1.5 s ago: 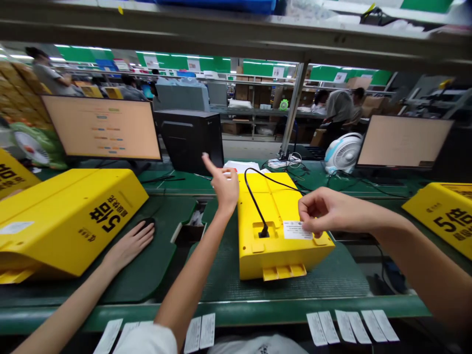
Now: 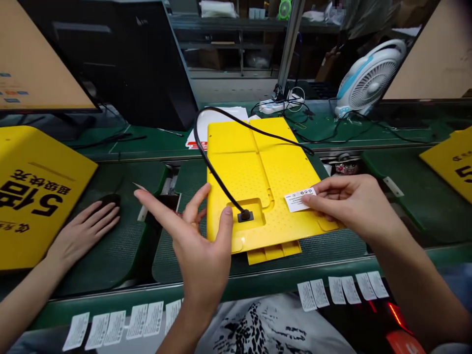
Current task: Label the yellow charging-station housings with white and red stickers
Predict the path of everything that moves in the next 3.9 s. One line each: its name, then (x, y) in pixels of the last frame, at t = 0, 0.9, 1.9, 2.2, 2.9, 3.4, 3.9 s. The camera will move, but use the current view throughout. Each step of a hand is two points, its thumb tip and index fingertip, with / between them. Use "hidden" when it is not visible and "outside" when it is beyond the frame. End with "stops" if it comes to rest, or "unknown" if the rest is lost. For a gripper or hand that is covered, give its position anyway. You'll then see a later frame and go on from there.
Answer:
red strip sticker: (140, 188) (174, 198) (173, 198) (173, 199) (173, 199) (173, 200) (180, 195)
left hand: (228, 210)/(137, 191) (231, 214)/(141, 189) (230, 214)/(144, 188) (229, 214)/(146, 185) (228, 215)/(147, 187) (227, 215)/(148, 185) (232, 219)/(151, 181)
right hand: (296, 208)/(306, 198) (301, 204)/(309, 199) (300, 205)/(307, 198) (299, 203)/(306, 200) (298, 200)/(304, 204) (298, 199)/(302, 203) (299, 196)/(306, 204)

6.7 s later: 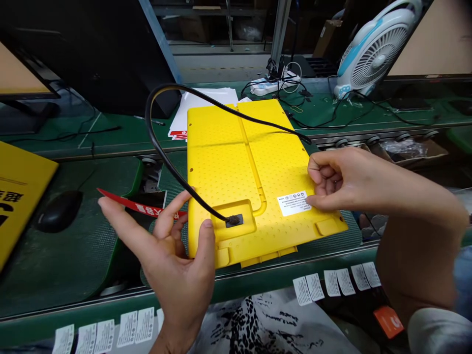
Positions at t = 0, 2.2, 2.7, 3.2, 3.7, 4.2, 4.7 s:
yellow charging-station housing: (252, 183) hidden (203, 156) (266, 210) stops
red strip sticker: (144, 208) hidden (156, 167) (84, 137) (44, 232) (181, 143) (211, 143)

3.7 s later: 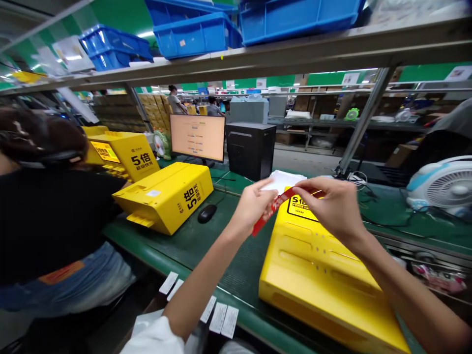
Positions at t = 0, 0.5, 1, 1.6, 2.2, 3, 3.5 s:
red strip sticker: (276, 205) (303, 196) (314, 199) (321, 222) stops
left hand: (277, 192)/(281, 185) (275, 208)/(271, 202) (283, 201)/(278, 200) (289, 211)/(291, 214) stops
right hand: (298, 188)/(293, 190) (339, 190)/(340, 188) (353, 200)/(357, 199) (354, 229)/(360, 232) stops

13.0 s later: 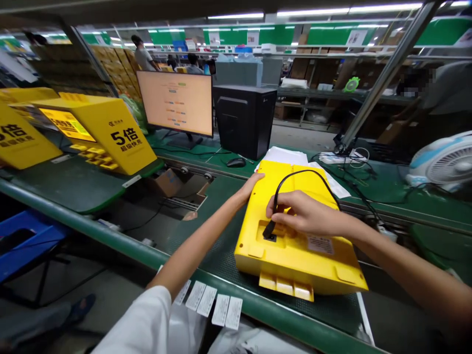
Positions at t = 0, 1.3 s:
black power cord: (295, 173) (413, 223)
green conveyor pallet: (232, 246) (297, 250)
right hand: (272, 219)/(267, 221) (386, 266)/(367, 267)

